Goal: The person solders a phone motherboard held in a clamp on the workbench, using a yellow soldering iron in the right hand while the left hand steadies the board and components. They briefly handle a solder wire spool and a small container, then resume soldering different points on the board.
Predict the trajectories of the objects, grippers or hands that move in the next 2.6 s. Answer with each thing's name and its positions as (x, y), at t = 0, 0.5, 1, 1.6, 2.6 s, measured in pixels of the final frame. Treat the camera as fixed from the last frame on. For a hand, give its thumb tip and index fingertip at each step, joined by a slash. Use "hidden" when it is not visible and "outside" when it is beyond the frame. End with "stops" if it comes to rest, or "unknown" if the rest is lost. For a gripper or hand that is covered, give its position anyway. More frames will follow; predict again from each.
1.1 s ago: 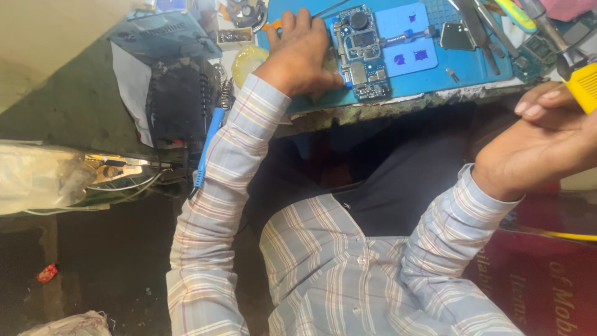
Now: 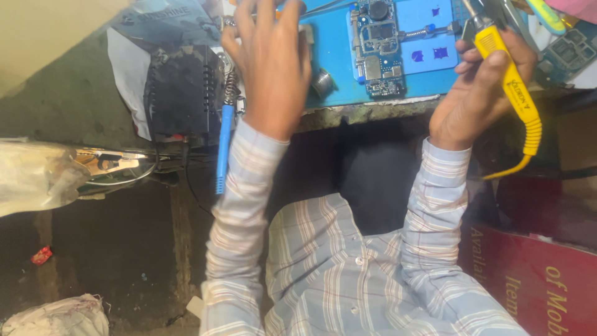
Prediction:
yellow soldering iron: (504, 71) (491, 77) outside (503, 254) (473, 224)
left hand: (305, 36)/(300, 5) (329, 99)/(320, 68) (327, 97)/(320, 75) (324, 95)/(313, 72) (324, 92)/(310, 65)
right hand: (495, 60)/(505, 39) (478, 63)/(501, 42) outside (509, 248)/(510, 228) (464, 214)/(469, 196)

